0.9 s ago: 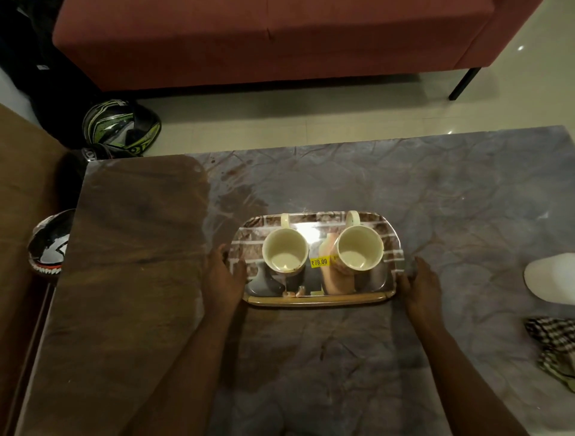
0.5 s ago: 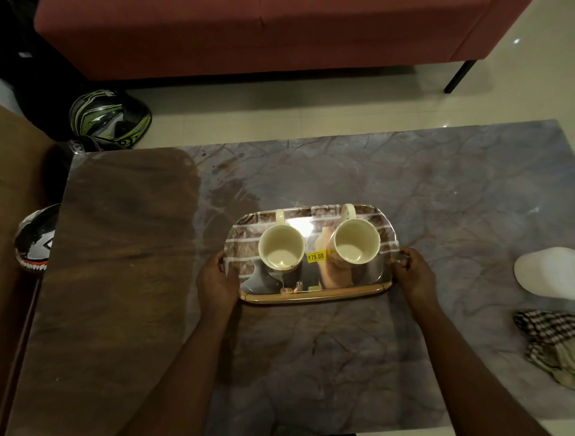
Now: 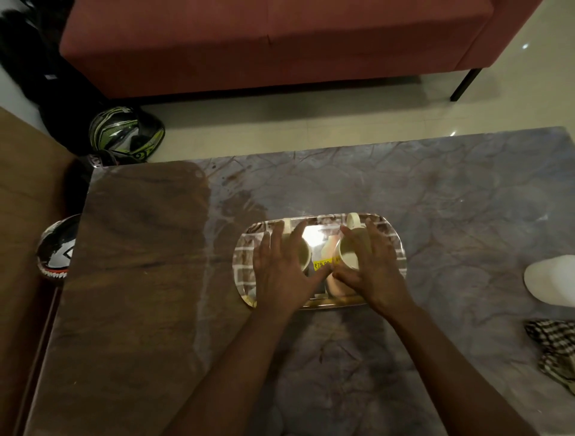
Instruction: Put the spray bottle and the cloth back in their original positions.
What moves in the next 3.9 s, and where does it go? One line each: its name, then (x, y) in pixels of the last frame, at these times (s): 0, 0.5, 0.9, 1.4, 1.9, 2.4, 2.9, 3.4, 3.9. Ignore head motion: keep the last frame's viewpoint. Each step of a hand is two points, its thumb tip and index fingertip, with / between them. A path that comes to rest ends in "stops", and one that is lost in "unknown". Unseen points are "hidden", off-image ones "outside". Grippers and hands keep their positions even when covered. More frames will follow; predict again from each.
white spray bottle with blue nozzle: (552, 280) (552, 280) (552, 280) (552, 280) (521, 267) (501, 267) outside outside outside
checkered cloth: (554, 350) (554, 350) (554, 350) (554, 350) (560, 348) (549, 344) outside outside outside
cream mug with red flowers: (289, 254) (279, 255) (278, 255) (276, 257) (276, 257) (276, 257) hidden hidden hidden
cream mug with red flowers: (358, 249) (356, 251) (350, 252) (344, 250) (344, 250) (344, 250) (344, 250) hidden hidden
left hand: (328, 263)/(302, 223) (300, 267)/(287, 228) (300, 266)/(287, 226) (407, 285)/(390, 240) outside outside outside outside outside
right hand: (332, 269)/(342, 228) (337, 268)/(346, 227) (332, 269)/(344, 227) (413, 317)/(423, 279) (559, 378)/(568, 336) outside/(566, 324) outside outside outside

